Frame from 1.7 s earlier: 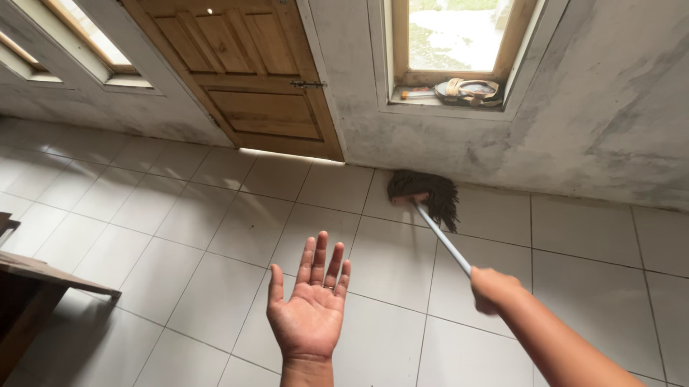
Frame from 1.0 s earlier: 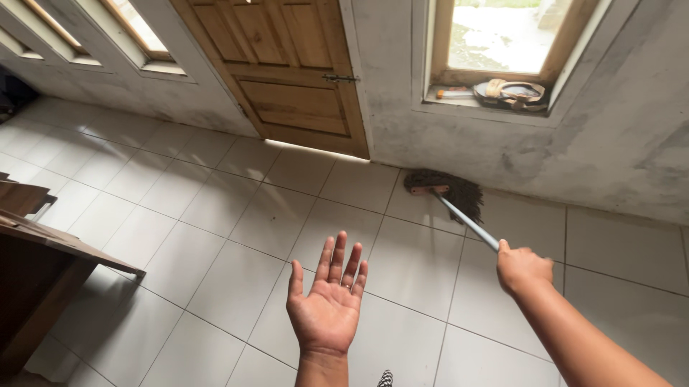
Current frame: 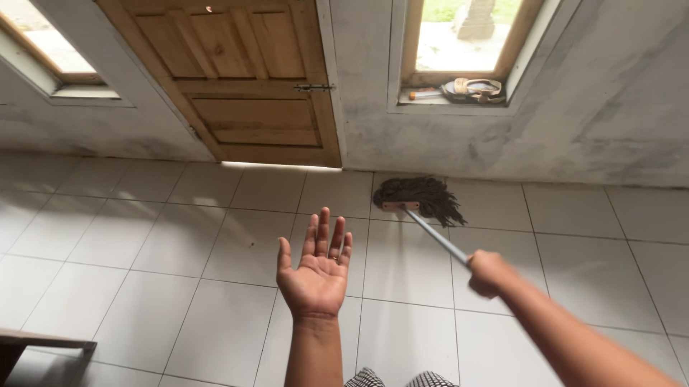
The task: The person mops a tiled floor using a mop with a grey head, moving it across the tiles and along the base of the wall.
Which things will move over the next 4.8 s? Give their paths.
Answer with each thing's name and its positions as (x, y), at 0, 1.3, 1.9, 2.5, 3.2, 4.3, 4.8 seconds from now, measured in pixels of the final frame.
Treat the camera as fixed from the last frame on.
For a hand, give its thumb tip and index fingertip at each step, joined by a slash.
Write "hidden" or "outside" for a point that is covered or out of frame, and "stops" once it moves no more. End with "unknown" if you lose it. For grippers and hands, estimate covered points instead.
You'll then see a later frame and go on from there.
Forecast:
grey string mop with pink clamp and grey handle: (408, 211) (356, 239) (366, 207) (370, 216) (367, 238) (418, 330) (420, 290)
left hand: (282, 237)/(315, 215) (258, 240)/(293, 222) (243, 269)/(279, 248) (237, 276)/(275, 253) (242, 284)/(281, 258) (263, 373)/(305, 339) (240, 383)/(289, 352)
right hand: (480, 282)/(471, 275) (432, 337)/(437, 335) (439, 282)/(438, 277) (429, 295)/(429, 286) (433, 322)/(437, 325) outside outside

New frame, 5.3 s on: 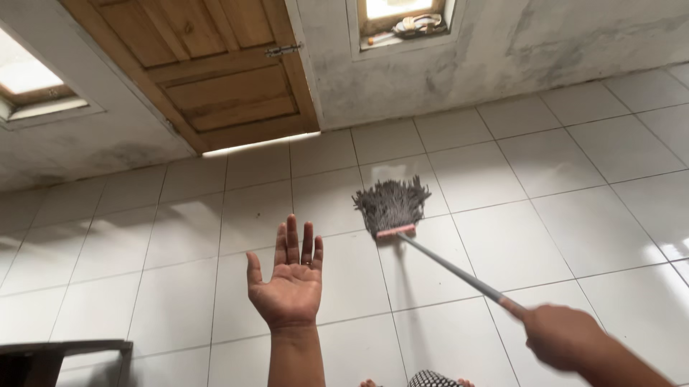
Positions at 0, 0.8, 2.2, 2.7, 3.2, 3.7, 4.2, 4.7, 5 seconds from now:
grey string mop with pink clamp and grey handle: (402, 235) (388, 227) (379, 212) (429, 212) (472, 250) (484, 218) (482, 235) (496, 226) (503, 211)
left hand: (248, 251)/(284, 226) (248, 247)/(283, 223) (263, 232)/(297, 209) (266, 220)/(299, 198) (327, 205)/(357, 190) (367, 222)/(386, 201) (377, 219)/(396, 204) (422, 186)/(433, 224) (388, 188)/(403, 228)
right hand: (542, 331)/(508, 299) (497, 314)/(471, 288) (455, 280)/(445, 263) (607, 313)/(599, 297) (578, 357)/(574, 341) (555, 298)/(546, 287) (511, 295)/(503, 295) (436, 241)/(433, 225) (431, 221)/(417, 232)

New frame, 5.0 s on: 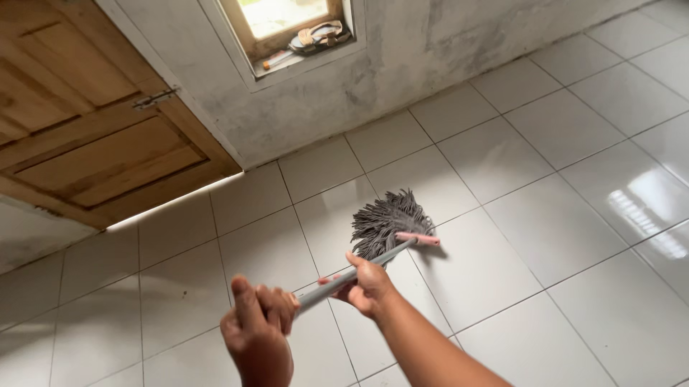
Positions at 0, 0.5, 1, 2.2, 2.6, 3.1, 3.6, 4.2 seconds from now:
grey string mop with pink clamp and grey handle: (411, 242) (433, 187) (439, 152) (488, 171) (523, 167) (469, 193) (449, 197) (493, 204)
left hand: (236, 279)/(267, 323) (361, 325)/(347, 297) (406, 288)/(404, 253) (376, 259)/(387, 239) (462, 256)/(467, 234) (356, 272)/(366, 253) (360, 263)/(370, 245) (407, 280)/(416, 268)
right hand: (351, 258)/(340, 271) (373, 263)/(378, 260) (410, 236)/(423, 230) (401, 236)/(401, 241) (462, 234)/(457, 237) (385, 250)/(380, 250) (369, 248)/(368, 247) (419, 272)/(437, 272)

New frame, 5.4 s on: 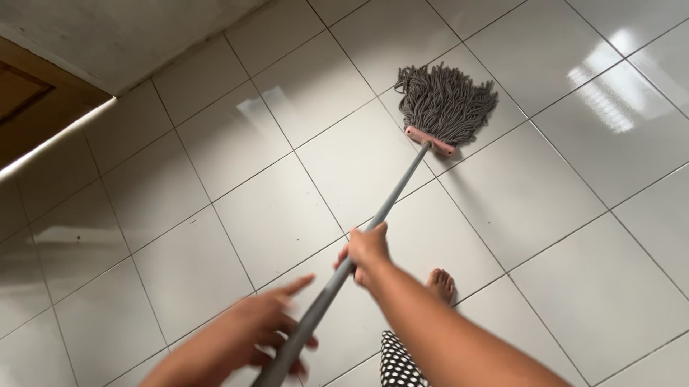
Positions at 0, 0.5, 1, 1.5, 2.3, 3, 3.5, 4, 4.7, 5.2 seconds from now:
grey string mop with pink clamp and grey handle: (427, 145) (459, 138) (495, 162) (557, 141) (503, 182) (354, 191) (444, 179) (366, 207) (421, 162) (407, 198)
left hand: (281, 309)/(294, 292) (264, 200)/(293, 228) (230, 201)/(243, 236) (344, 157)/(355, 190) (300, 110)/(304, 149) (33, 359)/(80, 386) (280, 268)/(306, 296) outside (295, 287)/(326, 313) (200, 352)/(230, 374)
right hand: (355, 230)/(364, 230) (364, 177)/(359, 179) (361, 205)/(368, 207) (438, 171)/(470, 171) (408, 186)/(421, 192) (251, 284)/(249, 274) (349, 230)/(360, 234) (300, 335)/(286, 341) (361, 231)/(356, 231) (309, 279)/(314, 281)

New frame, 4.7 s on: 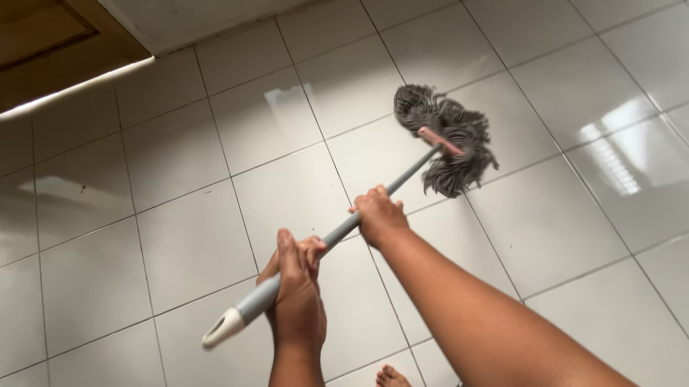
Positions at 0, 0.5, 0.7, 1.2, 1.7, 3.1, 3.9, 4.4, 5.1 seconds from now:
grey string mop with pink clamp and grey handle: (437, 147) (414, 182) (441, 174) (599, 151) (552, 166) (477, 176) (500, 151) (595, 129) (499, 159)
left hand: (282, 232)/(308, 266) (167, 272)/(193, 300) (217, 246)/(247, 266) (482, 205)/(512, 231) (330, 189)/(354, 222) (229, 287)/(246, 313) (303, 239)/(333, 267) (463, 189)/(486, 224) (342, 321)/(387, 349)
right hand: (357, 212)/(353, 212) (294, 244)/(299, 250) (321, 229)/(326, 234) (487, 206)/(492, 213) (409, 220)/(411, 213) (356, 269)/(353, 255) (380, 225)/(382, 223) (476, 193)/(481, 192) (394, 259)/(387, 250)

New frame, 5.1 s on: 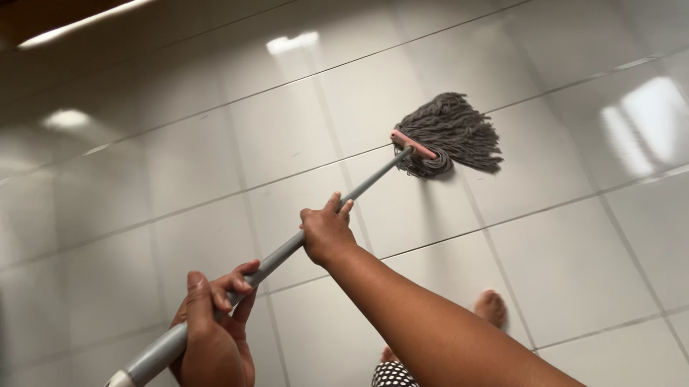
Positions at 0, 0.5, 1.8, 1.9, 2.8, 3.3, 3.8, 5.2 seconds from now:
grey string mop with pink clamp and grey handle: (409, 151) (332, 154) (454, 141) (445, 135) (239, 173) (230, 163) (216, 176) (275, 160)
left hand: (187, 279)/(219, 309) (178, 342)/(204, 369) (337, 209)/(361, 243) (314, 215)/(341, 247) (113, 357)/(156, 374) (82, 309)/(123, 337) (9, 304)/(51, 334) (157, 313)/(197, 328)
right hand: (309, 232)/(306, 223) (280, 264)/(278, 254) (391, 196)/(401, 188) (379, 196)/(387, 186) (210, 273)/(217, 255) (210, 238)/(226, 233) (178, 238)/(198, 240) (250, 253)/(251, 248)

